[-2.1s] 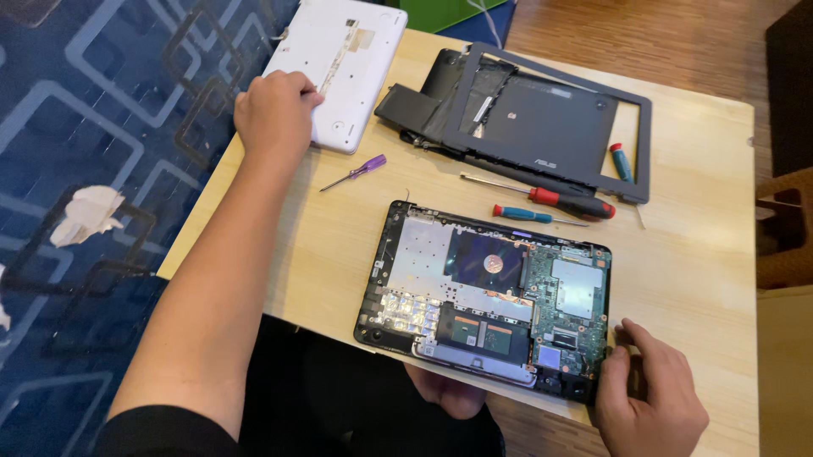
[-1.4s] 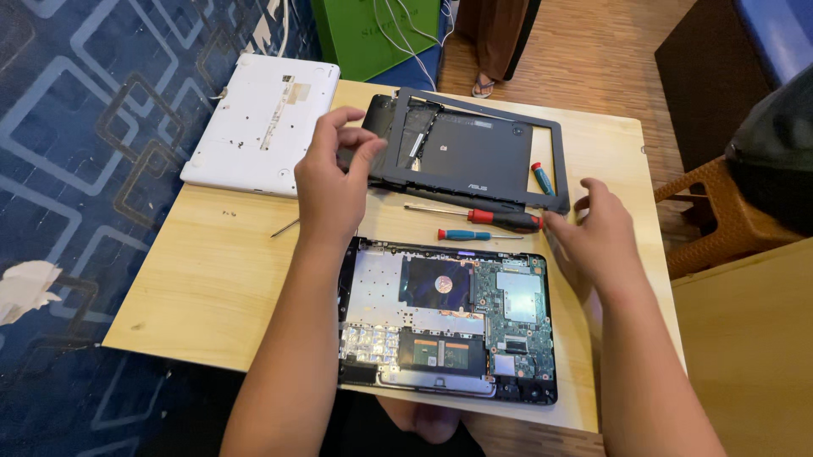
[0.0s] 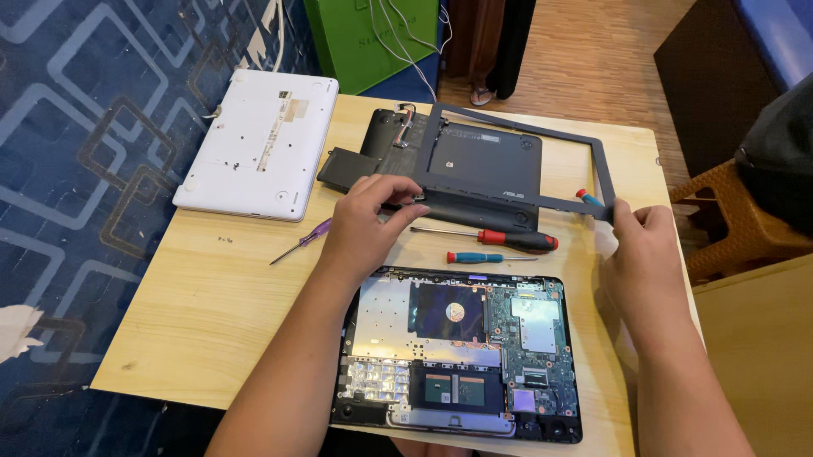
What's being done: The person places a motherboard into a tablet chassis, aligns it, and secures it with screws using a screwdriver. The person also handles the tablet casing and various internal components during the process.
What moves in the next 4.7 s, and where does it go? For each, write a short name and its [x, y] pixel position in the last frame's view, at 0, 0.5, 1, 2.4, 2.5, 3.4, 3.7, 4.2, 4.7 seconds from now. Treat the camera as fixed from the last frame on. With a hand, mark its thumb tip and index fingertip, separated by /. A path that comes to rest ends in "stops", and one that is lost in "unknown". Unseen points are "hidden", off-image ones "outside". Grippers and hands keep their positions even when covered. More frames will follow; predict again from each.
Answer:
teal precision screwdriver with red cap: [593, 202] [624, 233] [702, 224] [564, 233] [563, 233] [561, 233] [559, 236] [556, 227] [538, 232]
left hand: [423, 211]/[420, 194] [422, 212]/[419, 193] [427, 210]/[424, 198] [494, 274]/[493, 245] [494, 275]/[493, 246] [495, 275]/[492, 245] [493, 273]/[489, 245] [482, 253]/[490, 236] [488, 307]/[493, 239]
right hand: [629, 259]/[610, 219] [637, 270]/[626, 237] [682, 227]/[701, 234] [535, 254]/[551, 249] [536, 253]/[552, 249] [537, 252]/[553, 248] [534, 257]/[552, 251] [536, 249]/[541, 253] [525, 257]/[529, 264]

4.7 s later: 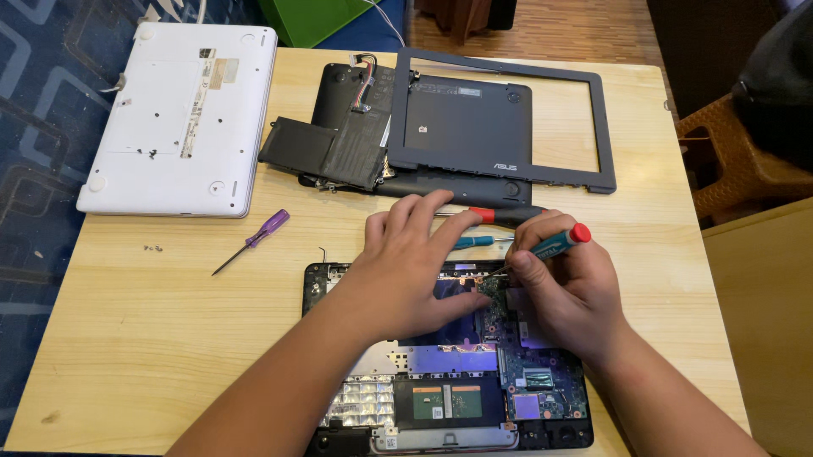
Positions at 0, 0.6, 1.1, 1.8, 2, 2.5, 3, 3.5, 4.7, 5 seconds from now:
teal precision screwdriver with red cap: [546, 249] [535, 251] [532, 255] [527, 253] [504, 248] [516, 256] hidden hidden hidden hidden
left hand: [476, 305]/[477, 222] [477, 299]/[469, 230] [479, 350]/[480, 244] [482, 354]/[480, 232] [480, 351]/[481, 230] [480, 354]/[479, 230] [480, 348]/[479, 231] [479, 347]/[480, 231] [491, 279]/[484, 277] [487, 271]/[495, 269]
right hand: [518, 245]/[523, 253] [506, 251]/[513, 256] [505, 260]/[513, 261] [499, 269]/[521, 225] [490, 266]/[491, 249] [474, 285]/[500, 270] [479, 281]/[507, 270] [487, 275]/[496, 270] [504, 275]/[527, 271] [492, 270]/[493, 220]

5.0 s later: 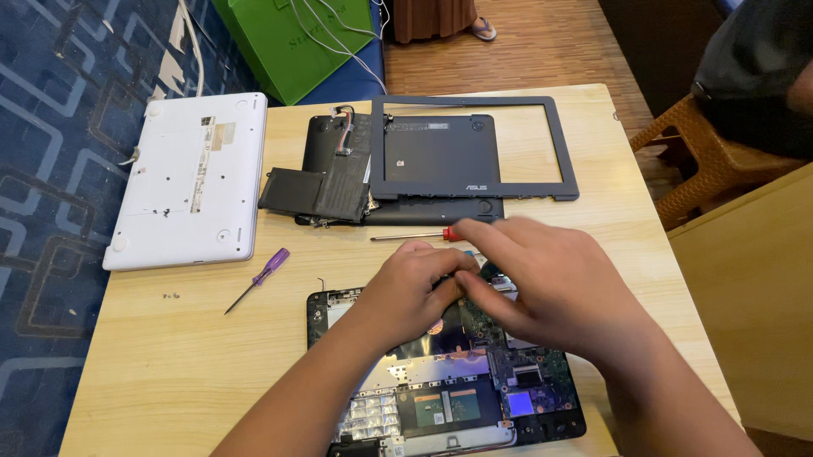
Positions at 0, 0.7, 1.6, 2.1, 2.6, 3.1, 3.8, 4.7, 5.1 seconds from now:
teal precision screwdriver with red cap: hidden hidden [498, 278] [481, 266] hidden hidden [494, 269] [492, 275] hidden
left hand: [467, 281]/[474, 278] [420, 250]/[448, 226] [437, 261]/[442, 237] [438, 267]/[444, 239] [414, 259]/[447, 237] [458, 300]/[466, 259] [472, 293]/[486, 266] [476, 291]/[471, 287] [473, 284]/[464, 291]
right hand: [465, 278]/[461, 235] [462, 285]/[453, 258] [478, 286]/[475, 274] [473, 285]/[453, 242] [465, 280]/[466, 266] [459, 274]/[455, 242] [468, 282]/[475, 267] [460, 287]/[510, 275] [489, 273]/[472, 270]

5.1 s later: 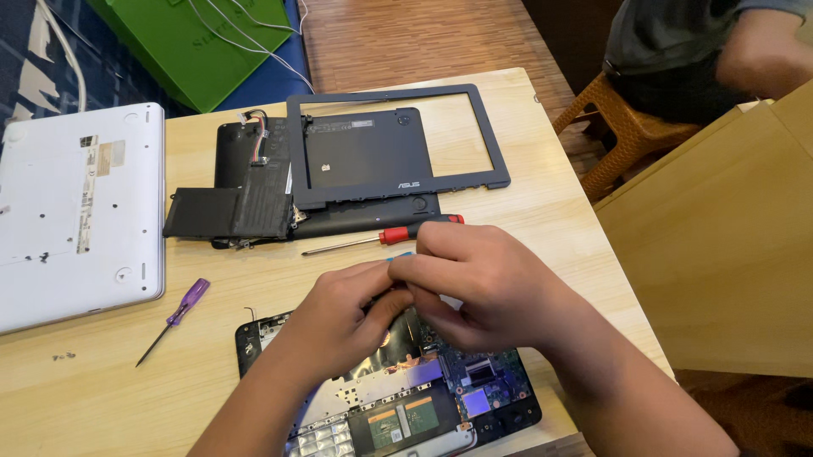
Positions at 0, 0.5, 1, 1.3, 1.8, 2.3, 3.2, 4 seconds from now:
left hand: [409, 292]/[402, 300] [402, 296]/[408, 303] [405, 299]/[390, 304] [404, 296]/[396, 303] [412, 302]/[413, 277] [411, 296]/[403, 297] [363, 255]/[372, 241] [298, 231]/[310, 231]
right hand: [418, 282]/[400, 281] [411, 284]/[382, 280] [408, 288]/[426, 295] [416, 295]/[431, 296] [411, 287]/[434, 283] [408, 288]/[391, 289] [420, 280]/[429, 291] [448, 279]/[424, 302]

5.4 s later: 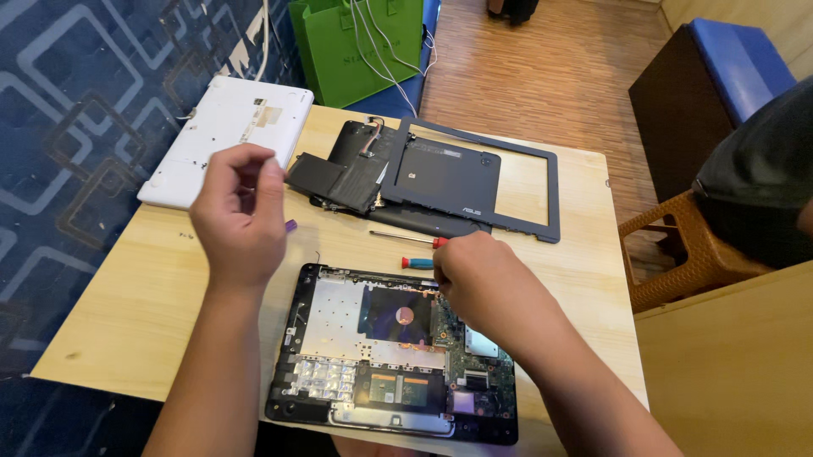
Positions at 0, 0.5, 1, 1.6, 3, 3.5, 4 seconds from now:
teal precision screwdriver with red cap: hidden [475, 282] [504, 235] [496, 253] [466, 266] [462, 267] [490, 260]
left hand: [273, 165]/[275, 158] [159, 223]/[159, 215] [230, 170]/[226, 173] [377, 206]/[368, 199] [403, 249]/[401, 231] [402, 251]/[402, 235] [403, 252]/[409, 229]
right hand: [452, 284]/[454, 285] [456, 295]/[453, 287] [499, 237]/[505, 234] [477, 252]/[485, 241] [448, 266]/[455, 254] [442, 268]/[449, 254] [477, 259]/[513, 230]

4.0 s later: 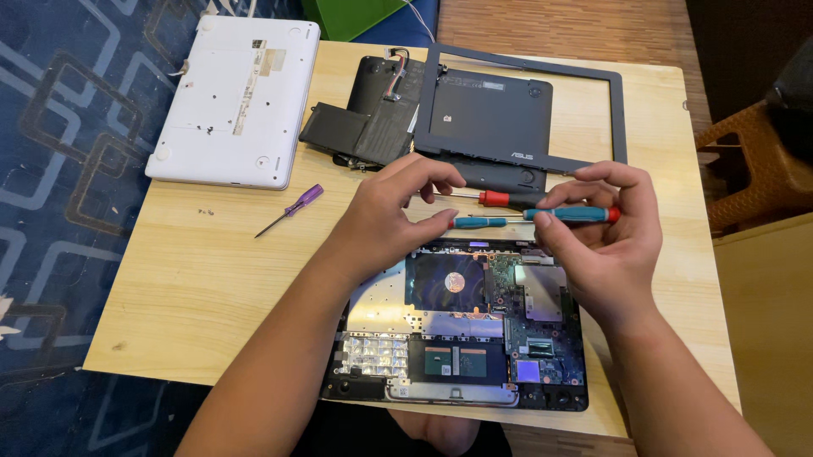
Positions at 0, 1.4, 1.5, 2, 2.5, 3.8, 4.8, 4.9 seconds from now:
teal precision screwdriver with red cap: [559, 215] [547, 265] [542, 273] [524, 293] hidden hidden hidden hidden
left hand: [452, 212]/[461, 186] [450, 206]/[454, 185] [449, 205]/[455, 182] [449, 208]/[453, 183] [448, 207]/[452, 188] [451, 193]/[458, 183] [493, 314]/[496, 251] [395, 296]/[382, 248]
right hand: [542, 214]/[589, 176] [531, 274]/[517, 241] [529, 282]/[507, 249] [501, 296]/[522, 289] [515, 296]/[502, 287] [551, 304]/[525, 278] [551, 272]/[524, 264] [553, 280]/[524, 255]

